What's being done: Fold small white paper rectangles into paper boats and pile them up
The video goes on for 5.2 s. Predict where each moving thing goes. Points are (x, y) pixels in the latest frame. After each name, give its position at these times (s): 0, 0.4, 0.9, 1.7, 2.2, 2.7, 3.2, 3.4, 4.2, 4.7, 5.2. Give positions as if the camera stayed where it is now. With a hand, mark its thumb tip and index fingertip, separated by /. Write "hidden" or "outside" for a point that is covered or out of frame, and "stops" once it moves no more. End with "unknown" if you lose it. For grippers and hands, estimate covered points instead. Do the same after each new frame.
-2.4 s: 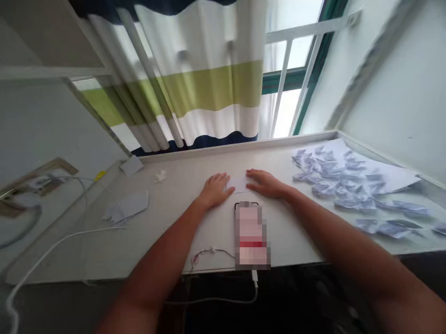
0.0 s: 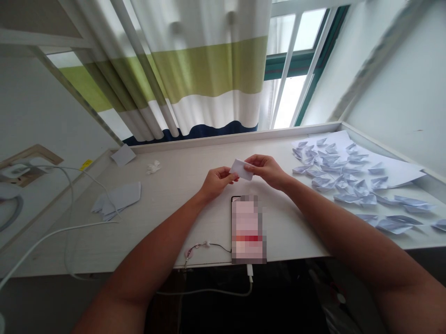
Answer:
left hand: (240, 174)/(237, 174) (237, 171)/(234, 175) (238, 170)/(235, 178) (238, 171)/(236, 180) (237, 169)/(235, 180) (240, 173)/(236, 181) (243, 176)/(237, 183) (241, 174)/(237, 181) (237, 171)/(234, 168) (238, 175)/(237, 174) (239, 177)/(237, 172)
right hand: (243, 167)/(244, 166) (242, 169)/(242, 170) (240, 170)/(243, 174) (239, 172)/(244, 176) (239, 181)/(245, 180) (241, 174)/(247, 181) (244, 163)/(243, 178) (244, 164)/(244, 178) (241, 172)/(238, 172) (244, 169)/(238, 174) (239, 177)/(237, 174)

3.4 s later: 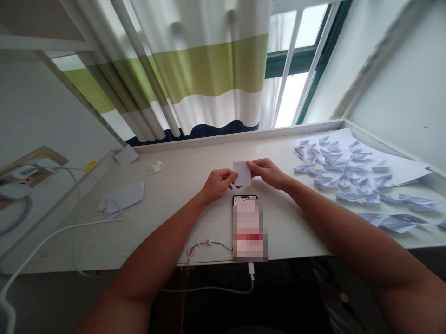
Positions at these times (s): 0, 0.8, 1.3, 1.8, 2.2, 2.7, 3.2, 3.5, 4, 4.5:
left hand: (242, 173)/(239, 180) (238, 170)/(236, 167) (240, 174)/(238, 173) (240, 176)/(238, 171) (241, 176)/(239, 175) (243, 177)/(239, 176) (242, 175)/(240, 176) (243, 175)/(240, 178) (240, 172)/(235, 175) (241, 173)/(236, 173)
right hand: (245, 163)/(245, 177) (242, 171)/(239, 171) (245, 168)/(239, 173) (240, 177)/(239, 174) (239, 176)/(240, 179) (238, 175)/(243, 180) (239, 176)/(243, 183) (239, 174)/(245, 183) (242, 172)/(236, 169) (242, 175)/(237, 168)

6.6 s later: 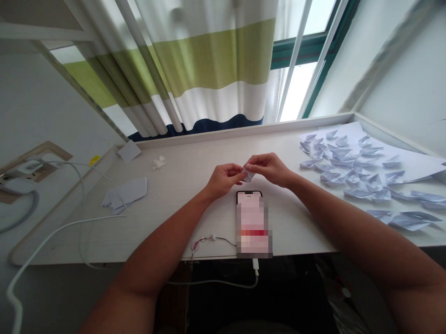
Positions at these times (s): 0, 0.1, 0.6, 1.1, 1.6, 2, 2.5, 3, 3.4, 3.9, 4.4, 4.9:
small white paper sheet: (249, 174) (248, 175) (247, 167) (245, 165) (245, 169) (245, 169) (244, 163) (247, 164) (245, 163) (246, 161) (245, 159) (245, 158)
left hand: (251, 175)/(245, 173) (251, 175)/(245, 174) (249, 168)/(245, 169) (246, 166)/(242, 165) (245, 165)/(242, 168) (245, 163)/(241, 166) (244, 164)/(239, 160) (247, 169)/(244, 165) (248, 168)/(241, 163) (249, 166)/(248, 170) (249, 168)/(245, 169) (246, 166)/(242, 166)
right hand: (244, 168)/(245, 171) (244, 169)/(246, 172) (244, 166)/(244, 168) (243, 167)/(243, 171) (242, 171)/(243, 174) (241, 169)/(249, 175) (244, 168)/(239, 166) (244, 170)/(243, 169) (243, 167)/(247, 167) (243, 165)/(247, 163) (244, 162)/(247, 148) (245, 162)/(246, 160)

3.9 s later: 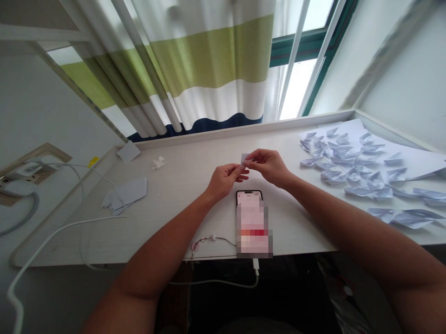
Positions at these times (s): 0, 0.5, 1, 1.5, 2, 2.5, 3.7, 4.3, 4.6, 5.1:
small white paper sheet: (245, 161) (245, 158) (244, 157) (246, 158) (244, 158) (245, 158) (239, 162) stops
left hand: (248, 165)/(248, 170) (249, 168)/(245, 168) (245, 165)/(241, 165) (250, 167)/(245, 167) (249, 165)/(244, 165) (250, 166)/(242, 166) (241, 161)/(235, 160) (235, 160)/(235, 159) (240, 160)/(238, 161) (239, 161)/(237, 157)
right hand: (242, 164)/(247, 162) (244, 161)/(246, 148) (244, 161)/(246, 159) (243, 159)/(246, 160) (242, 161)/(243, 152) (245, 155)/(246, 165) (242, 166)/(239, 159) (244, 166)/(241, 162) (245, 165)/(241, 160) (243, 168)/(237, 165)

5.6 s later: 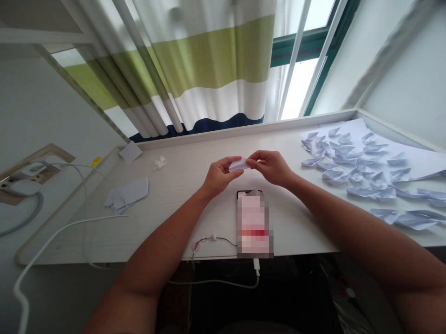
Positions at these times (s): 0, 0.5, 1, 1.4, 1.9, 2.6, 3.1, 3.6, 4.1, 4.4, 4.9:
small white paper sheet: (239, 165) (241, 165) (241, 166) (241, 165) (242, 168) (240, 164) (242, 166) (243, 166) (242, 168) (243, 170) (244, 173)
left hand: (246, 172)/(244, 158) (241, 162)/(242, 160) (243, 162)/(243, 159) (246, 167)/(240, 157) (248, 167)/(247, 168) (242, 164)/(237, 157) (244, 162)/(235, 164) (246, 168)/(238, 163) (237, 164)/(236, 166) (246, 167)/(236, 165) (246, 170)/(242, 170)

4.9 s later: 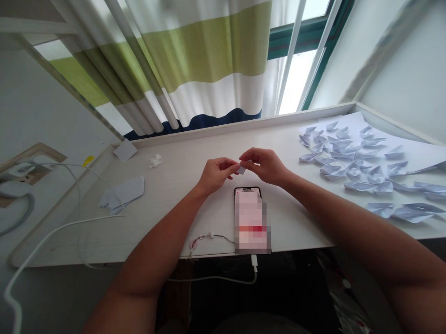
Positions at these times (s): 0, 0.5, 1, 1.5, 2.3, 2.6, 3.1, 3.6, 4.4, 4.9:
small white paper sheet: (240, 170) (240, 168) (233, 155) (237, 158) (235, 160) (234, 155) (234, 155) (235, 157) (232, 160) (231, 161)
left hand: (243, 167)/(239, 167) (243, 166)/(239, 168) (234, 155)/(232, 155) (239, 160)/(231, 158) (239, 158)/(233, 161) (233, 152)/(225, 157) (235, 152)/(227, 159) (242, 160)/(239, 159) (242, 161)/(233, 156) (240, 158)/(234, 160)
right hand: (238, 164)/(240, 162) (238, 165)/(242, 168) (237, 161)/(237, 158) (240, 157)/(242, 156) (240, 159)/(237, 163) (241, 156)/(242, 150) (241, 159)/(239, 156) (242, 157)/(239, 155) (238, 160)/(239, 152) (238, 159)/(239, 162)

